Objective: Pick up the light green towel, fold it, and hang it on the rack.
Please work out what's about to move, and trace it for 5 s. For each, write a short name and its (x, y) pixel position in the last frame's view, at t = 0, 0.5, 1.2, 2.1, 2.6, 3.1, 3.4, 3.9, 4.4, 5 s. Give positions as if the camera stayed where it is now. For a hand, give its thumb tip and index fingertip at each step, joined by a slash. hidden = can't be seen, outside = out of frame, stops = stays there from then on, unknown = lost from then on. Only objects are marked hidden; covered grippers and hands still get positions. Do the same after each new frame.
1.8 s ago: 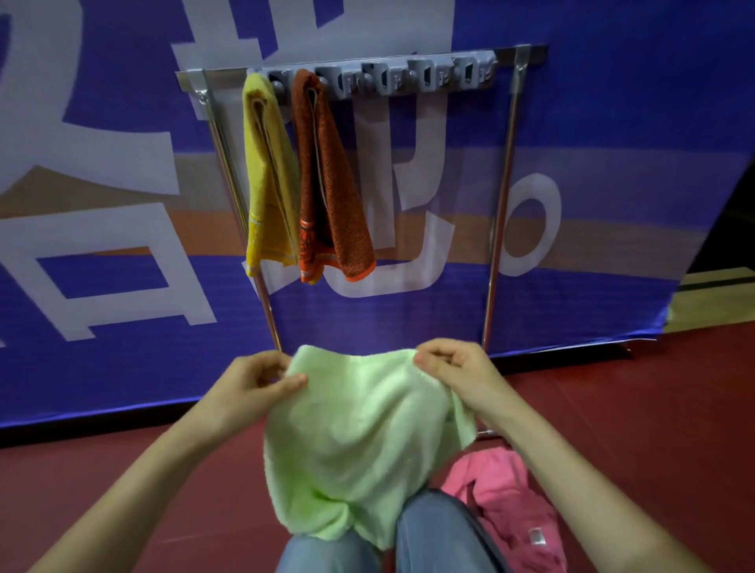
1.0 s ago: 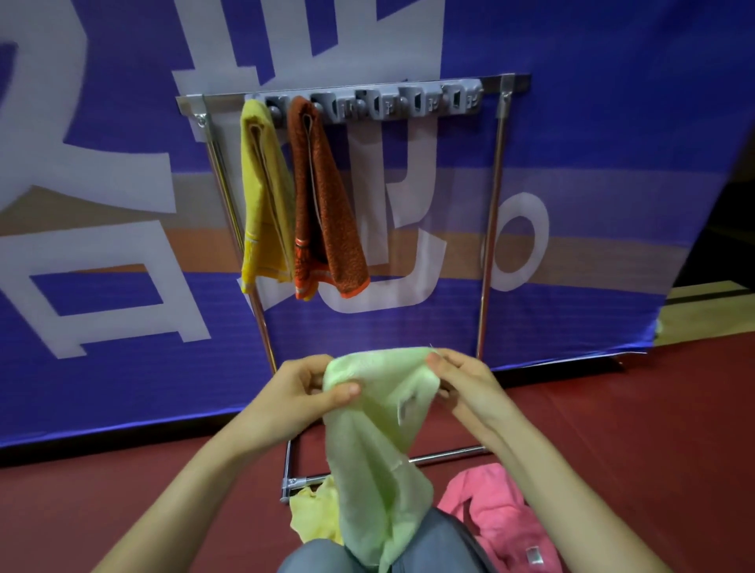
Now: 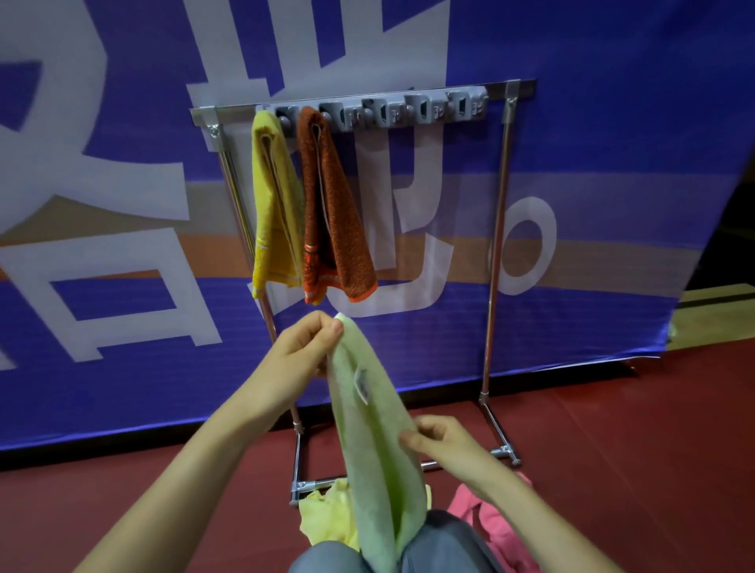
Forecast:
light green towel: (377, 449) (344, 422) (382, 482) (363, 475) (366, 391) (381, 392) (379, 447) (363, 485) (361, 431) (360, 459)
left hand: (340, 316)/(339, 343) (241, 290)/(248, 313) (379, 404)/(385, 408) (347, 395)/(355, 400) (282, 264)/(289, 273) (292, 280)/(299, 288) (310, 326)/(317, 340) (353, 363)/(352, 364) (340, 328)/(346, 325) (357, 325)/(351, 342)
right hand: (394, 436)/(391, 439) (425, 408)/(444, 419) (388, 366)/(381, 383) (388, 423)/(403, 440) (414, 265)/(421, 265) (422, 264)/(433, 268) (418, 316)/(431, 309) (390, 327)/(360, 357) (376, 334)/(368, 329) (340, 356)/(339, 356)

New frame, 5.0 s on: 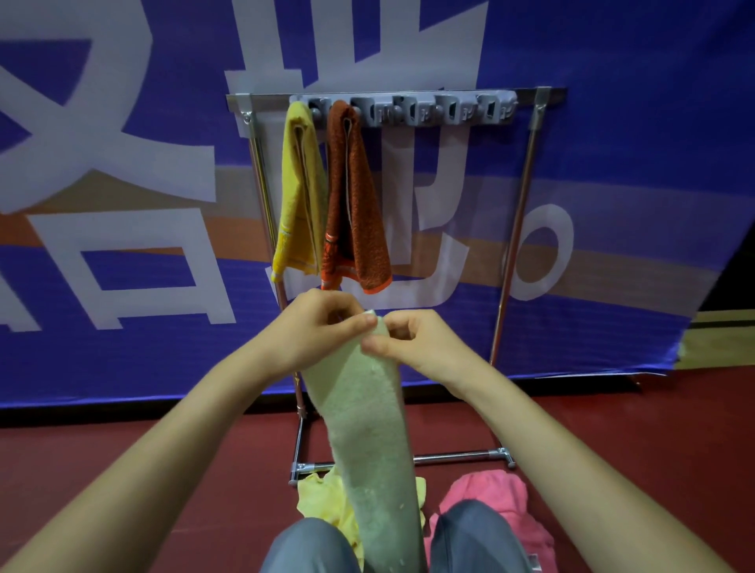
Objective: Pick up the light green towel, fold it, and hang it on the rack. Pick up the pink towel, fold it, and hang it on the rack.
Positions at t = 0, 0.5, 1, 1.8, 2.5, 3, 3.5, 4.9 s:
light green towel: (372, 437) (329, 389) (357, 417) (363, 384) (418, 411) (418, 352) (445, 216) (393, 231)
left hand: (377, 313)/(370, 329) (307, 224)/(306, 247) (319, 338)/(326, 348) (341, 278)/(347, 317) (395, 304)/(410, 357) (414, 265)/(437, 283) (432, 176)/(444, 197) (413, 272)/(390, 256)
right hand: (359, 341)/(359, 341) (368, 442)/(359, 436) (363, 379)/(353, 386) (416, 389)/(396, 413) (400, 325)/(388, 346) (432, 289)/(414, 298) (454, 189)/(438, 194) (417, 293)/(412, 285)

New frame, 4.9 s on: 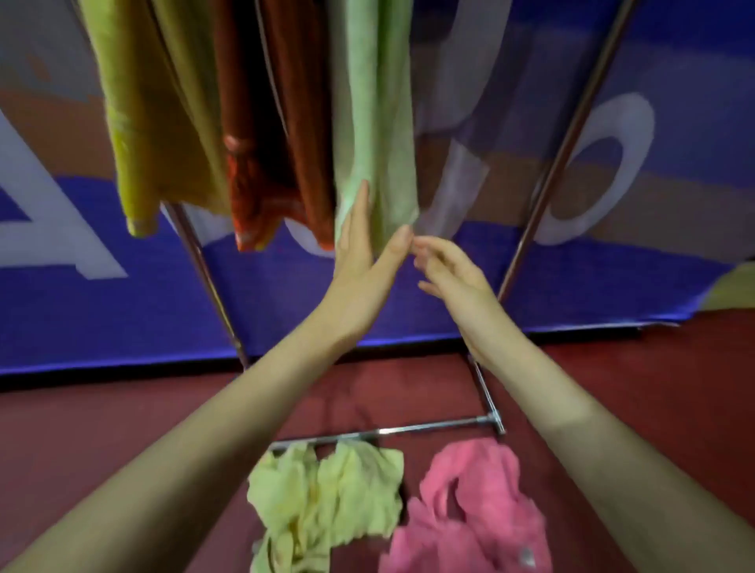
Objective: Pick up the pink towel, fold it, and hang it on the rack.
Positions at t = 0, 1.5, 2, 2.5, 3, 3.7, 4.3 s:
light green towel: (375, 118) hidden (366, 30) stops
pink towel: (495, 534) (478, 521) (418, 498) outside outside outside outside
left hand: (417, 223)/(364, 179) (356, 495)/(368, 511) (407, 433)/(395, 449) (321, 402)/(301, 442) (261, 443)/(228, 515) (152, 532)/(164, 565) (283, 548)/outside
right hand: (417, 257)/(407, 240) (391, 517)/(393, 524) (420, 419)/(428, 424) (461, 454)/(506, 463) outside outside (447, 513)/outside

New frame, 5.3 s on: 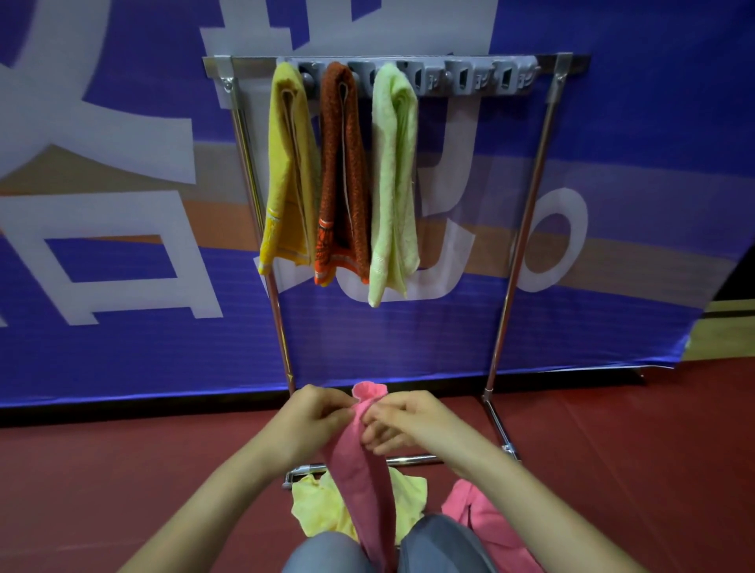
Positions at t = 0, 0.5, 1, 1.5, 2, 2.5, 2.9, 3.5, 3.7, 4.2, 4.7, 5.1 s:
pink towel: (363, 479) (368, 477) (379, 451) (403, 428) (415, 426) (401, 452) (378, 460) (384, 471) (390, 473) (393, 445) (400, 433) (392, 415)
left hand: (357, 408)/(364, 422) (360, 402)/(371, 419) (339, 362)/(332, 377) (370, 351)/(363, 359) (359, 334)/(350, 354) (384, 355)/(378, 381) (379, 352)/(370, 401) (378, 403)/(387, 415) (382, 401)/(389, 412) (387, 350)/(394, 363) (421, 342)/(403, 334) (403, 296)/(386, 311)
right hand: (365, 409)/(365, 423) (384, 438)/(389, 431) (417, 388)/(450, 396) (452, 331)/(447, 325) (446, 329)/(453, 336) (406, 374)/(406, 374) (375, 414)/(359, 394) (414, 416)/(387, 398) (406, 418)/(396, 409) (411, 370)/(419, 361) (408, 331)/(417, 299) (400, 407)/(391, 388)

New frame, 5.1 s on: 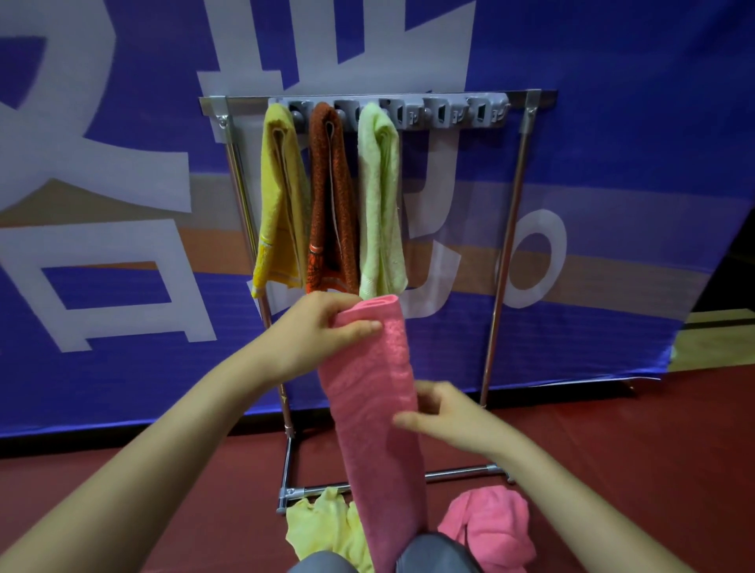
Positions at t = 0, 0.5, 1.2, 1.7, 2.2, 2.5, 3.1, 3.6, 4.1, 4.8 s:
pink towel: (377, 431) (327, 401) (401, 449) (420, 369) (477, 365) (483, 289) (433, 182) (430, 212) (420, 213) (431, 207)
left hand: (384, 318)/(370, 333) (308, 268)/(302, 278) (388, 350)/(402, 371) unknown
right hand: (387, 424)/(378, 406) (380, 470)/(371, 466) (390, 367)/(369, 372) (471, 287)/(428, 307) (494, 280)/(446, 304) (521, 226)/(475, 236) (435, 86)/(422, 91) (430, 114)/(425, 126) (421, 141)/(424, 117) (445, 112)/(439, 115)

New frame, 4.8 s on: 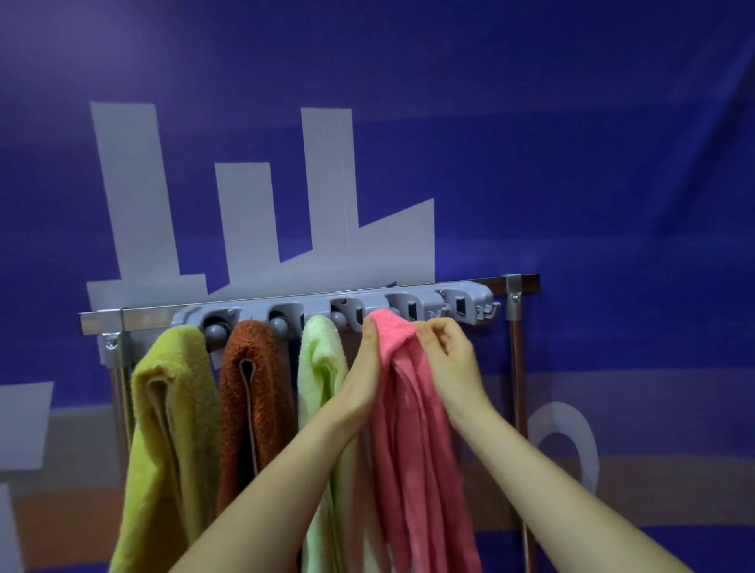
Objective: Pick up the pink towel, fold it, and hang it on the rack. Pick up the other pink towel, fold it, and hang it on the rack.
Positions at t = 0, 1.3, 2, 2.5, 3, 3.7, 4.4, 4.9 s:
pink towel: (415, 443) (397, 474) stops
left hand: (385, 316)/(423, 339) outside outside outside outside outside unknown
right hand: (419, 323)/(412, 330) outside outside outside outside outside unknown

